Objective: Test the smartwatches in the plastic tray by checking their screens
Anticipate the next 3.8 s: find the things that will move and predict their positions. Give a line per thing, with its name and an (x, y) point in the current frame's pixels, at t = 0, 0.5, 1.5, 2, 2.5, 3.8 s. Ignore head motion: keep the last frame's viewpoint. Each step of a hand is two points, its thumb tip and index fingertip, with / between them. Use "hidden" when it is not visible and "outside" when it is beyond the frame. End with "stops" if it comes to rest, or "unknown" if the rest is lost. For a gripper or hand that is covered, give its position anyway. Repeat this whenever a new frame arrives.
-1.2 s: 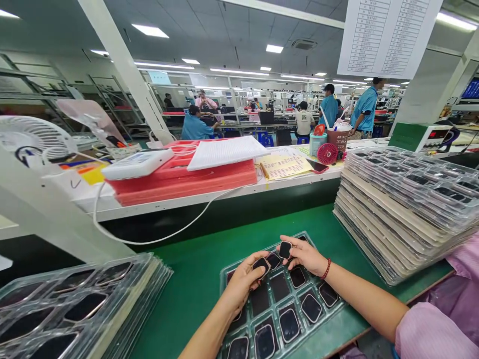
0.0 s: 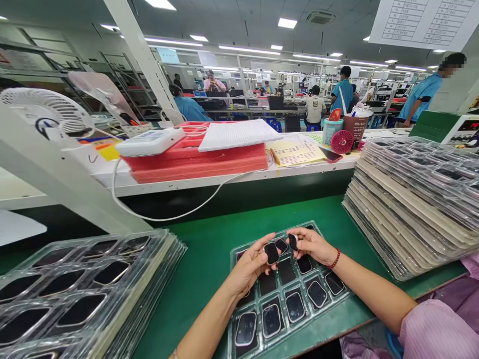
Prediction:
left hand: (269, 252)/(275, 234) (277, 254)/(277, 237) (279, 254)/(278, 243) stops
right hand: (295, 245)/(287, 234) (293, 242)/(287, 231) (293, 250)/(287, 241) stops

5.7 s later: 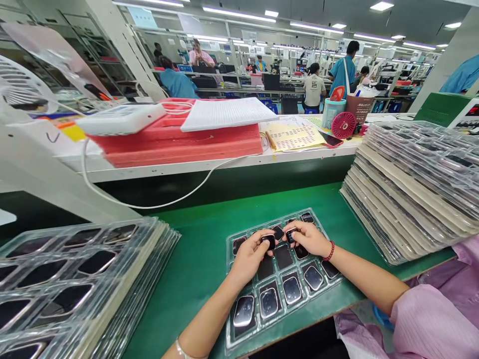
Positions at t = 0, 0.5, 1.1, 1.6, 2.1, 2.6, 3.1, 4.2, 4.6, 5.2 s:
left hand: (273, 240)/(275, 233) (273, 240)/(275, 234) (273, 243)/(272, 231) (274, 245)/(272, 228) (273, 243)/(271, 227) stops

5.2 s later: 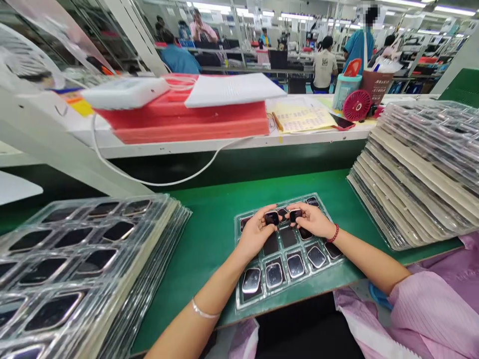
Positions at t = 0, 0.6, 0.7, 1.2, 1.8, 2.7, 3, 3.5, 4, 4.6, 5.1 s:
left hand: (277, 227)/(278, 207) (280, 221)/(279, 217) (278, 218)/(279, 217) (277, 217)/(280, 212) (281, 224)/(280, 210) (280, 224)/(278, 218) (280, 226)/(278, 215) (278, 225)/(279, 213) (277, 229)/(278, 212) (280, 226)/(279, 214) (279, 227)/(277, 208)

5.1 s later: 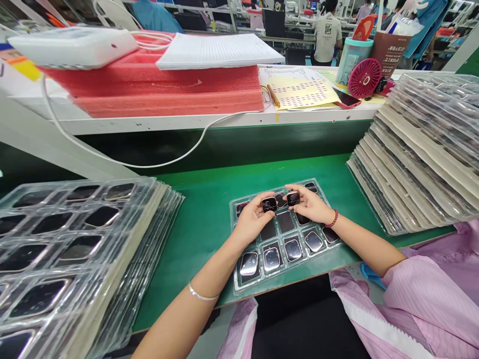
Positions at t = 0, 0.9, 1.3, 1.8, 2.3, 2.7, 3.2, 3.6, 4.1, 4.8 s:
black square smartwatch: (293, 198) (295, 197) (295, 202) (296, 201) (296, 201) (297, 202) (294, 203) (295, 202) (295, 201) (305, 187)
right hand: (292, 209)/(284, 188) (292, 208)/(287, 191) (292, 210)/(286, 198) (291, 209)/(287, 198) (291, 210)/(286, 198) (292, 209)/(286, 200) (292, 209)/(285, 200) (291, 210)/(284, 200) (291, 209)/(286, 198) (317, 180)/(295, 173)

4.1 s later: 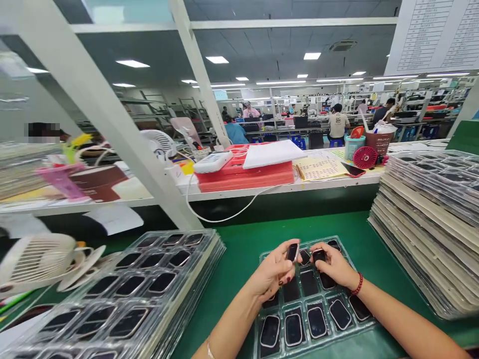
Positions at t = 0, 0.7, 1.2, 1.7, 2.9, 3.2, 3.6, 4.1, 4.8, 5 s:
black square smartwatch: (293, 252) outside (294, 251) (289, 252) (292, 253) (292, 253) (290, 253) (290, 253) (293, 252) (294, 251)
black square smartwatch: (319, 256) (326, 241) hidden (314, 246) (310, 243) (309, 242) (307, 248) stops
left hand: (295, 263)/(299, 243) outside/(330, 309) (298, 253)/(297, 245) (297, 258)/(294, 245) unknown
right hand: (315, 265)/(310, 253) (332, 233)/(316, 227) unknown

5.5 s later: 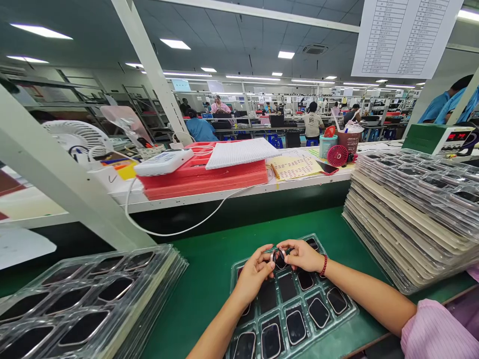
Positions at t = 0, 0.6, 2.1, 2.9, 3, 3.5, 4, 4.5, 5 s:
black square smartwatch: (270, 257) (269, 252) hidden (267, 296) stops
black square smartwatch: (283, 253) (285, 246) hidden (286, 287) stops
black square smartwatch: (305, 278) (305, 278) (299, 266) (274, 268) (275, 268) (269, 265) (264, 263) (269, 266) (282, 258)
black square smartwatch: hidden hidden (308, 249) (295, 249) (290, 249) (275, 250) (270, 245) (277, 249) (302, 241)
small clear protective film: hidden hidden hidden hidden hidden hidden (286, 216) (301, 203) (301, 203)
left hand: (277, 261)/(273, 247) (273, 254)/(272, 244) (302, 267)/(305, 266) (284, 255)/(280, 258) (285, 255)/(282, 259) (277, 251)/(274, 253) (271, 246)/(271, 248) (275, 249)/(278, 250) (284, 256)/(286, 247)
right hand: (281, 263)/(276, 250) (286, 250)/(279, 238) (307, 250)/(312, 245) (294, 247)/(292, 239) (290, 250)/(288, 241) (275, 246)/(273, 241) (288, 215)/(293, 218) (271, 249)/(274, 249) (305, 241)/(299, 232)

